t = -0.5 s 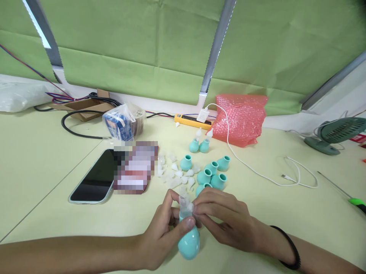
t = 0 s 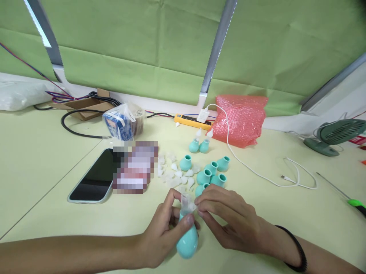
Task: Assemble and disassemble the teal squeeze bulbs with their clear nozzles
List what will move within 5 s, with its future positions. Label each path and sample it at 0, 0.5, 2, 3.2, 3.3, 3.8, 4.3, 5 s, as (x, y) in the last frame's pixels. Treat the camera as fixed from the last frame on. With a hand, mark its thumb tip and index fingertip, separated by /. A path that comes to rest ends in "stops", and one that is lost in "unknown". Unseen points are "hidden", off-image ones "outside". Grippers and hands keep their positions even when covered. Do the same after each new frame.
teal squeeze bulb: (187, 241) hidden (182, 226) (189, 238) (190, 230) (193, 211) (193, 211) (226, 147)
clear plastic nozzle: (188, 205) (188, 204) (200, 217) (215, 171) (217, 160) (207, 160) (197, 164) (197, 164)
right hand: (204, 214)/(203, 222) (205, 208)/(201, 212) (192, 224)/(203, 226) (212, 174)/(215, 171) (213, 164)/(213, 158) (211, 165)/(209, 162) (194, 224)/(190, 202) (232, 142)/(233, 139)

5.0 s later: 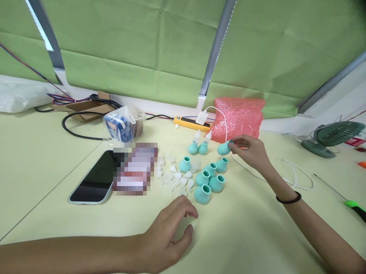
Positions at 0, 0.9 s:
teal squeeze bulb: (224, 148) (216, 149)
right hand: (230, 144)/(231, 141) (212, 148)/(216, 145)

